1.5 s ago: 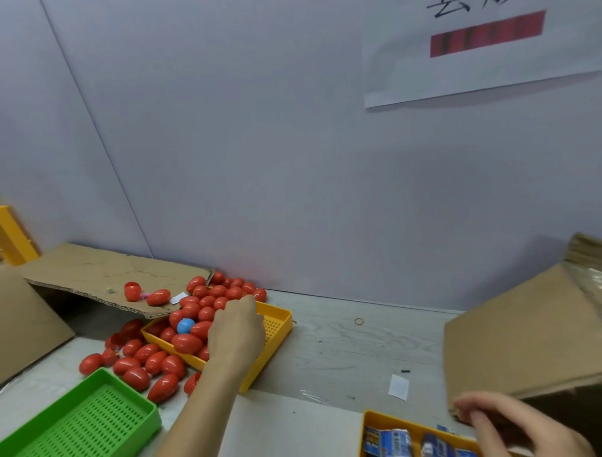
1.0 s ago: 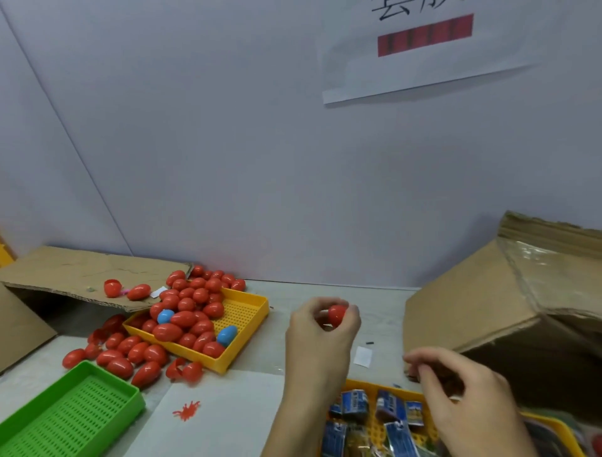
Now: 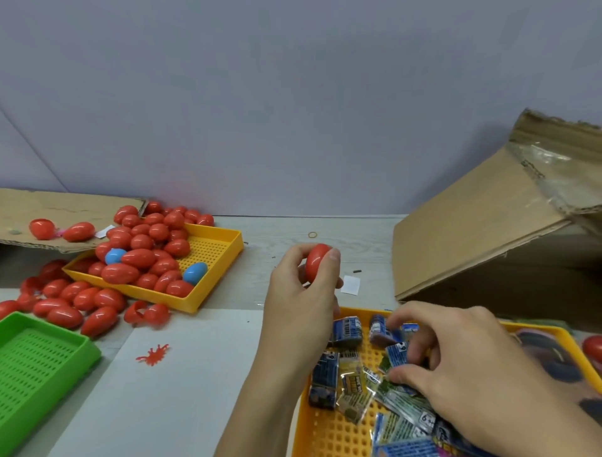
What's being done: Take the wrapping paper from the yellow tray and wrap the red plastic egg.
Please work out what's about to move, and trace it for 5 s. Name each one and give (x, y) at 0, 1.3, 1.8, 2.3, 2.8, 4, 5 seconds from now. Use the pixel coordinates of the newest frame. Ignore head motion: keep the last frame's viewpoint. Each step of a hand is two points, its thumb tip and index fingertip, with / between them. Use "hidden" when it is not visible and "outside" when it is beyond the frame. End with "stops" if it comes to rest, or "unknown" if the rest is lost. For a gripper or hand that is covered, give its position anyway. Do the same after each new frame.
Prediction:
red plastic egg: (318, 262) (324, 279) (353, 301) (346, 295) (336, 287) (332, 288) (360, 296)
yellow printed wrapper sleeve: (351, 377) (387, 337) (410, 295) (404, 296) (390, 289) (391, 284) (408, 299)
left hand: (334, 244)/(335, 241) (363, 268)/(354, 287) (415, 296)/(400, 307) (406, 280)/(388, 311) (387, 258)/(385, 294) (397, 279)/(388, 282) (399, 279)/(399, 283)
right hand: (367, 376)/(374, 332) (380, 305)/(381, 336) (425, 264)/(400, 305) (424, 270)/(391, 284) (431, 282)/(388, 273) (412, 301)/(379, 278) (413, 268)/(397, 311)

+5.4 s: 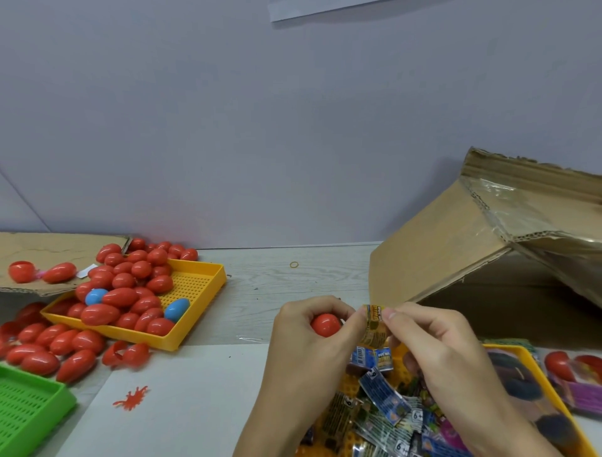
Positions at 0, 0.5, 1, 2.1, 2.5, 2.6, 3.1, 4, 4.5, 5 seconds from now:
red plastic egg: (326, 325) (325, 327) (315, 319) (314, 320) (314, 320) (314, 320) (318, 321) (357, 311) (362, 311) (365, 315)
yellow printed wrapper sleeve: (374, 325) (371, 319) (366, 313) (366, 312) (364, 318) (365, 317) (366, 317) (389, 308) (388, 308) (382, 307)
left hand: (369, 310)/(368, 331) (372, 308)/(377, 317) (367, 294)/(368, 297) (359, 296)/(362, 300) (361, 298)/(360, 297) (360, 298)/(360, 296) (364, 296)/(366, 297) (367, 303)/(364, 297) (370, 318)/(369, 290) (360, 295)/(375, 309)
right hand: (389, 312)/(364, 342) (377, 312)/(362, 324) (366, 321)/(360, 331) (386, 311)/(366, 315) (385, 308)/(362, 326) (394, 303)/(363, 306) (375, 320)/(365, 307) (397, 298)/(396, 293) (400, 302)/(389, 296) (397, 306)/(386, 295)

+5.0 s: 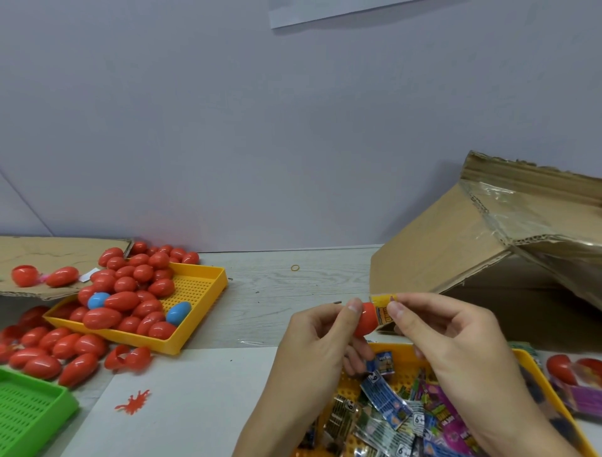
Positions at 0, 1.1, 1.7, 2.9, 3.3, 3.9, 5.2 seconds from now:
red plastic egg: (366, 318) (362, 309) (369, 315) (355, 303) (364, 309) (350, 316) (364, 312)
yellow printed wrapper sleeve: (383, 310) (381, 310) (387, 312) (370, 294) (375, 300) (362, 303) (371, 300)
left hand: (360, 298)/(376, 312) (377, 323)/(378, 299) (385, 327)/(384, 302) (373, 303)/(371, 286) (380, 304)/(375, 295) (376, 296)/(381, 330) (344, 286)/(387, 305)
right hand: (397, 309)/(387, 298) (395, 306)/(387, 300) (400, 306)/(386, 290) (369, 324)/(371, 291) (362, 338)/(367, 289) (360, 350)/(359, 300) (367, 344)/(362, 283)

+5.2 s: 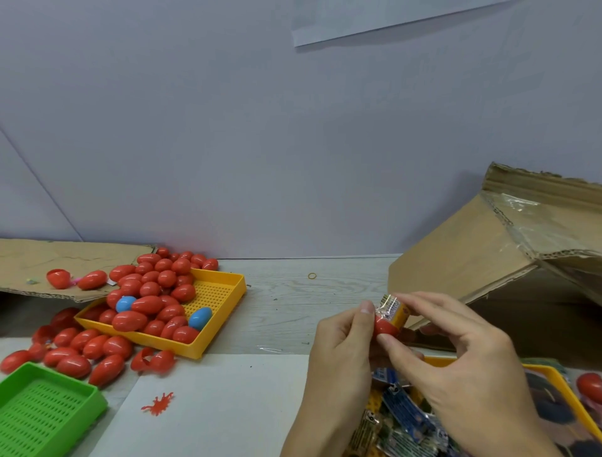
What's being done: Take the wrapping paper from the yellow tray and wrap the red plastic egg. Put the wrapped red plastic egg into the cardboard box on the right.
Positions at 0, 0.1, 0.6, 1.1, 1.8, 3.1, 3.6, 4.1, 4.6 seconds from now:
red plastic egg: (387, 323) (385, 322) (391, 320) (395, 320) (397, 326) (387, 328) (364, 303) (531, 205) hidden
yellow printed wrapper sleeve: (393, 312) (393, 312) (394, 311) (395, 313) (400, 324) (389, 322) (365, 307) hidden hidden
left hand: (365, 297)/(409, 317) (366, 295)/(409, 315) (381, 297)/(410, 308) (390, 302)/(416, 312) (398, 308)/(425, 342) (375, 296)/(399, 323) (368, 298)/(367, 297) (540, 173)/(496, 189) (423, 240)/(436, 239)
right hand: (391, 356)/(385, 295) (390, 355)/(384, 293) (388, 349)/(385, 293) (381, 348)/(386, 296) (379, 355)/(383, 300) (373, 356)/(378, 299) (412, 307)/(401, 279) unknown

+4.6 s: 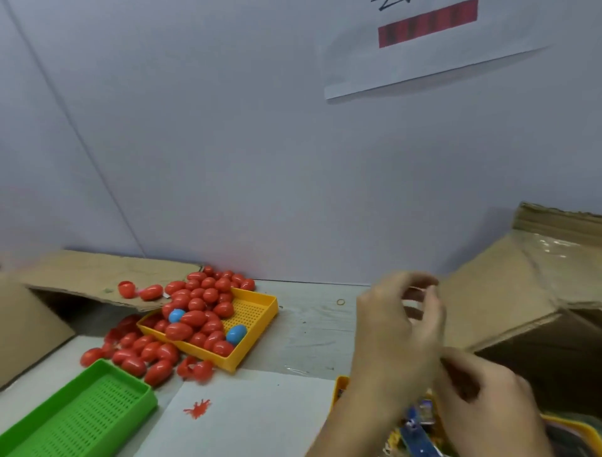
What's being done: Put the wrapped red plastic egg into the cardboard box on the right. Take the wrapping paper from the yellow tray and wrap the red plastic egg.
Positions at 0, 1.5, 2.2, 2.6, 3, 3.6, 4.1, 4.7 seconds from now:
red plastic egg: hidden (350, 276) (353, 352) (341, 348) (343, 345) (347, 349) stops
blue printed wrapper sleeve: (419, 439) (419, 439) (419, 439) (419, 439) (416, 437) (413, 455) (403, 444) (403, 419)
left hand: (440, 280)/(454, 280) (359, 275)/(346, 265) (373, 356)/(363, 343) (365, 349)/(351, 335) (365, 347)/(341, 313) (370, 349)/(350, 319) (378, 347)/(356, 321) (377, 347)/(365, 327)
right hand: (405, 395)/(396, 418) (425, 363)/(411, 366) (434, 397)/(424, 424) outside/(405, 438) (414, 434)/(399, 418) (402, 435)/(406, 426) (378, 456)/(390, 428) (403, 418)/(407, 442)

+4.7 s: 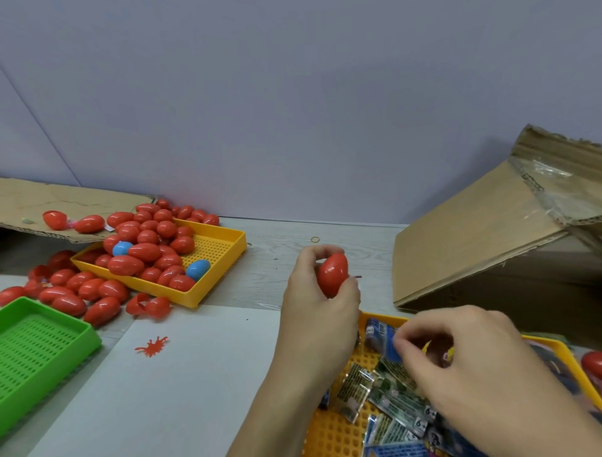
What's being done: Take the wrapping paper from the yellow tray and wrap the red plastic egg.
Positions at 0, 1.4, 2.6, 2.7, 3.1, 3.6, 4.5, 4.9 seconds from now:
red plastic egg: (332, 274) (361, 298) (367, 303) (365, 302) (358, 295) (365, 296) (333, 288) (345, 291)
blue printed wrapper sleeve: (389, 343) (407, 290) (421, 297) (423, 297) (411, 290) (412, 290) (383, 279) (397, 288)
left hand: (362, 273)/(351, 251) (406, 285)/(402, 286) (405, 287)/(408, 284) (411, 286)/(418, 284) (400, 286)/(410, 290) (428, 299)/(404, 285) (382, 263)/(375, 268) (395, 266)/(388, 277)
right hand: (386, 342)/(390, 365) (411, 296)/(416, 286) (431, 292)/(421, 261) (435, 296)/(416, 261) (426, 296)/(411, 262) (420, 290)/(408, 276) (396, 289)/(383, 281) (410, 282)/(395, 270)

